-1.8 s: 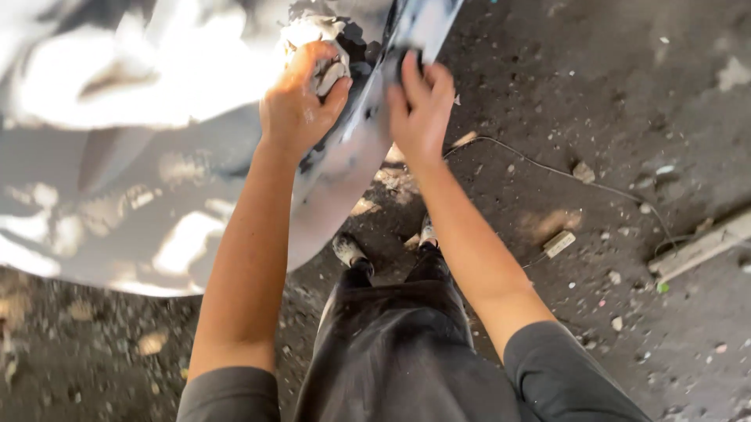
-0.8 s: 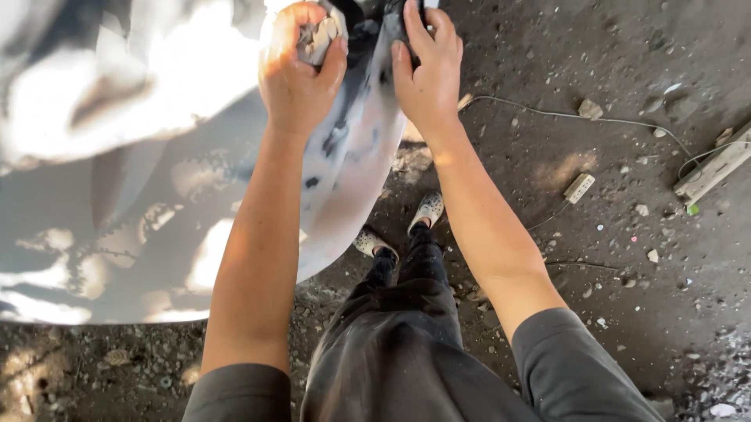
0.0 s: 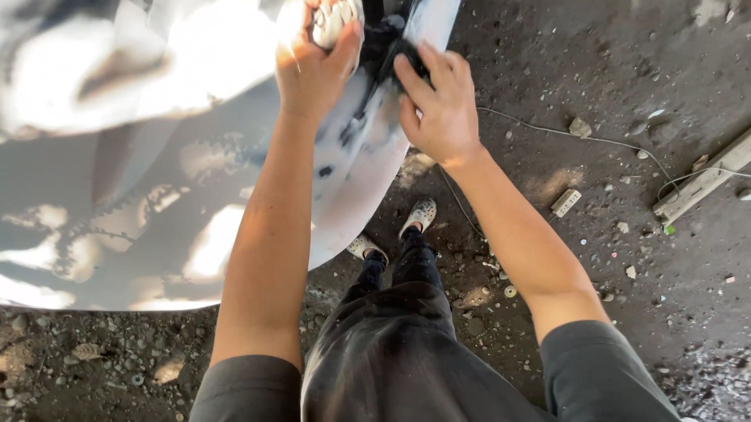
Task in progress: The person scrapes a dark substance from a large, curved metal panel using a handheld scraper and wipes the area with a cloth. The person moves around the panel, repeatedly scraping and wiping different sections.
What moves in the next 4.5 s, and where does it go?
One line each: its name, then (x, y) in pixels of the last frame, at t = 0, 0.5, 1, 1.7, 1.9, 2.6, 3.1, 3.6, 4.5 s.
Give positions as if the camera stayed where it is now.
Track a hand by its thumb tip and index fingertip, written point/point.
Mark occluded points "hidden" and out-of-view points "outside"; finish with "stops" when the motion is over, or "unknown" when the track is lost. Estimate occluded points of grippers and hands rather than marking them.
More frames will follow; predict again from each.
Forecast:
crumpled light gray cloth: (334, 21) (337, 12) (339, 18) (337, 28) (335, 25) (354, 31) (371, 23) outside outside
dark gray scraper (sanding block): (410, 66) (416, 70) (410, 74) (383, 98) (367, 109) (413, 45) (389, 98) (417, 26) (400, 76)
left hand: (354, 22)/(338, 7) (356, 31)/outside (359, 29)/outside (355, 35)/(334, 5) (353, 29)/(331, 3) (364, 50)/(359, 23) (380, 20)/(374, 9) outside (367, 12)/outside
right hand: (410, 94)/(402, 60) (405, 96)/(399, 65) (408, 102)/(397, 73) (373, 123)/(376, 87) (350, 134)/(361, 97) (411, 66)/(432, 31) (386, 126)/(399, 93) (403, 72)/(417, 37) (404, 92)/(415, 59)

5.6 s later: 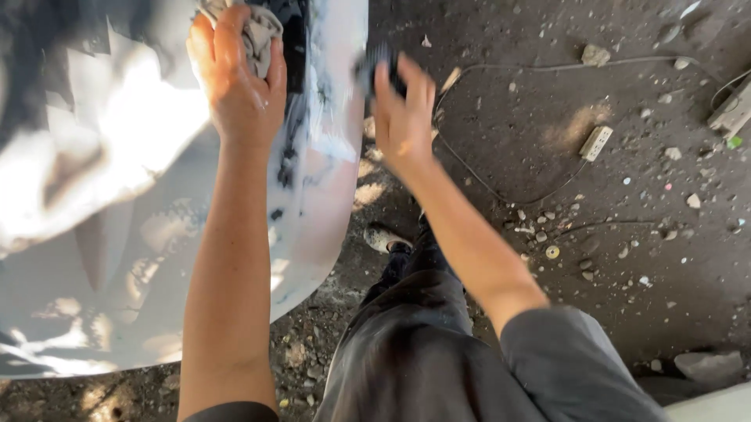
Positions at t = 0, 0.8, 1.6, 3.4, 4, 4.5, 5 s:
crumpled light gray cloth: (256, 33) (255, 25) (257, 27) (378, 43) (350, 261) (291, 141) (292, 149)
dark gray scraper (sanding block): (383, 76) (363, 128) (350, 83) (426, 130) (401, 214) (375, 127) (376, 151)
left hand: (270, 45)/(244, 8) (272, 42)/outside (271, 48)/(245, 1) (364, 80)/(354, 77) (335, 279)/(338, 267) (305, 165)/(292, 146) (303, 171)/(289, 151)
right hand: (381, 107)/(374, 81) (368, 141)/(363, 116) (354, 121)/(368, 87) (433, 117)/(436, 101) (411, 206)/(419, 181) (364, 155)/(370, 130) (372, 164)/(370, 140)

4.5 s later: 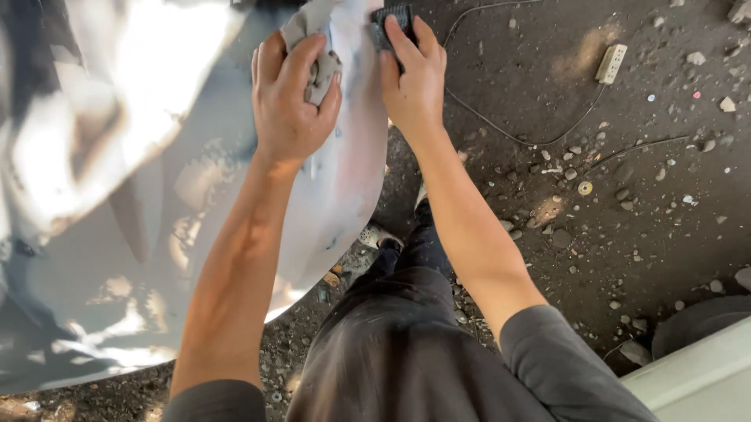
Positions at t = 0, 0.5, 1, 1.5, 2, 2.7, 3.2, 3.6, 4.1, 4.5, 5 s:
crumpled light gray cloth: (312, 53) (314, 62) (316, 58) (315, 62) (316, 76) (373, 128) (194, 49) (194, 49) (194, 49) (249, 35) (348, 105)
dark gray scraper (sanding block): (395, 33) (401, 62) (390, 76) (392, 7) (390, 64) (466, 123) (453, 137) (430, 116) (364, 52) (364, 119) (394, 75)
left hand: (333, 76)/(318, 42) (331, 85)/(317, 48) (334, 89)/(323, 51) (332, 89)/(322, 52) (331, 90)/(320, 53) (370, 137)/(377, 124) (373, 71)/outside (379, 181)/(351, 109) (330, 93)/(258, 9) (297, 58)/(271, 51) (362, 111)/(360, 103)
right hand: (388, 71)/(391, 38) (398, 80)/(393, 50) (389, 99)/(386, 72) (381, 47)/(395, 12) (379, 72)/(390, 41) (484, 109)/(472, 80) (478, 111)/(449, 102) (449, 89)/(428, 76) (364, 86)/(367, 49) (362, 122)/(362, 92) (387, 100)/(392, 72)

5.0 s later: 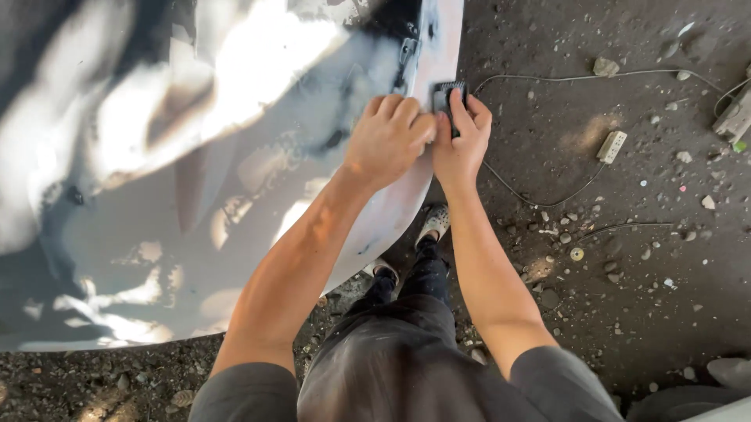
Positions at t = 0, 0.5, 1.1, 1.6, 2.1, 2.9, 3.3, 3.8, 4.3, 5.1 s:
crumpled light gray cloth: (413, 123) (474, 103) (386, 95) (392, 86) (379, 86) (374, 80) (376, 84) (379, 83) (373, 82) (366, 73)
dark gray scraper (sanding block): (449, 108) (437, 116) (423, 126) (424, 102) (422, 88) (386, 168) (395, 147) (387, 162) (401, 126) (412, 96)
left hand: (423, 131)/(423, 123) (465, 106)/(463, 93) (380, 91)/(388, 66) (382, 96)/(388, 65) (376, 93)/(383, 62) (376, 86)/(377, 56) (373, 92)/(378, 61) (375, 88)/(381, 57) (374, 84)/(372, 56) (371, 78)/(360, 44)
right hand: (438, 129)/(449, 106) (402, 141)/(421, 118) (417, 124)/(427, 100) (413, 127)/(421, 104) (417, 118)/(424, 90) (385, 179)/(407, 147) (393, 167)/(415, 135) (385, 184)/(408, 152) (395, 158)/(414, 123) (409, 133)/(422, 94)

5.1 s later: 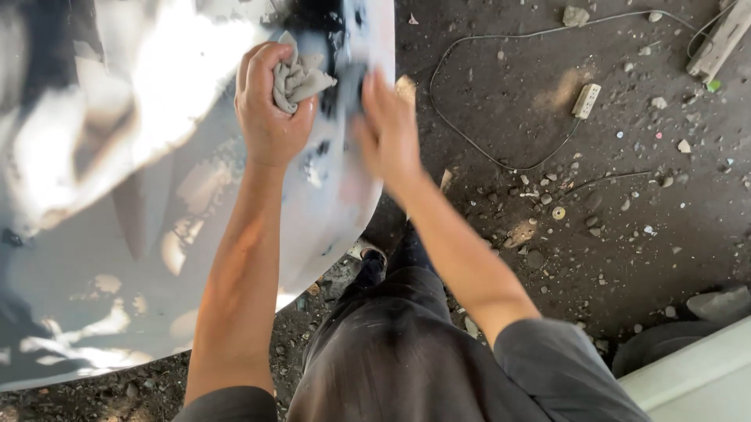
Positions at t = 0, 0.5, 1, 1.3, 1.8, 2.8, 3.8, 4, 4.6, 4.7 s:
crumpled light gray cloth: (296, 80) (257, 84) (263, 85) (263, 85) (263, 85) (263, 85) (263, 85) (264, 86) (263, 108) (263, 33)
dark gray scraper (sanding block): (356, 94) (352, 141) (362, 60) (352, 69) (387, 4) (461, 76) outside outside (330, 80) (318, 66)
left hand: (305, 83)/(283, 50) (269, 76)/(221, 58) (336, 134)/(278, 107) (368, 187)/(333, 163) (384, 205)/(368, 176) (481, 245)/(456, 237) outside (331, 47)/(273, 36) (275, 82)/(265, 100) (269, 11)/(255, 24)
right hand: (359, 132)/(365, 90) (367, 145)/(355, 117) (369, 108)/(368, 60) (366, 115)/(363, 71) (384, 38)/outside (466, 54)/(454, 37) outside outside (337, 89)/(316, 78) (329, 101)/(310, 81)

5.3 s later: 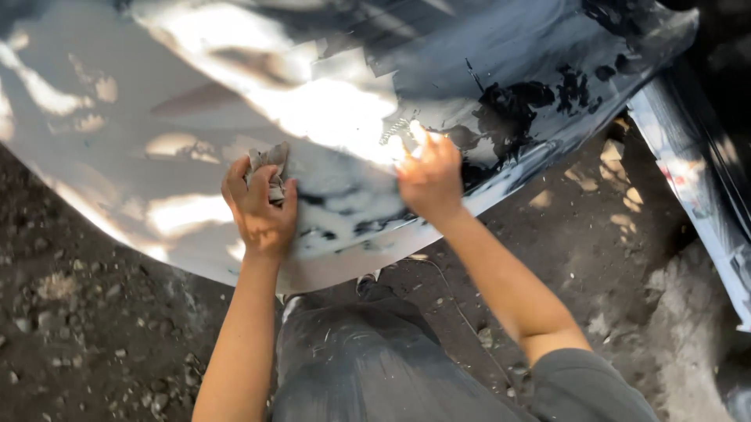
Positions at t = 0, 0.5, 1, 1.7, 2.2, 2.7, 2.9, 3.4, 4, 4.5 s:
crumpled light gray cloth: (269, 172) (274, 170) (279, 171) (279, 167) (282, 174) (273, 176) (269, 180) (271, 184) (276, 182) (270, 190)
dark gray scraper (sanding block): (411, 141) (364, 175) (346, 182) (349, 189) (398, 161) (334, 200) (356, 197) (372, 189) (357, 181) (370, 185)
right hand: (380, 177)/(374, 158) (381, 200)/(357, 189) (370, 203)/(348, 194) (365, 207)/(345, 196) (375, 190)/(372, 180) (355, 201)/(350, 182) (354, 208)/(345, 187) (360, 212)/(349, 192) (338, 216)/(328, 197) (350, 206)/(341, 191)

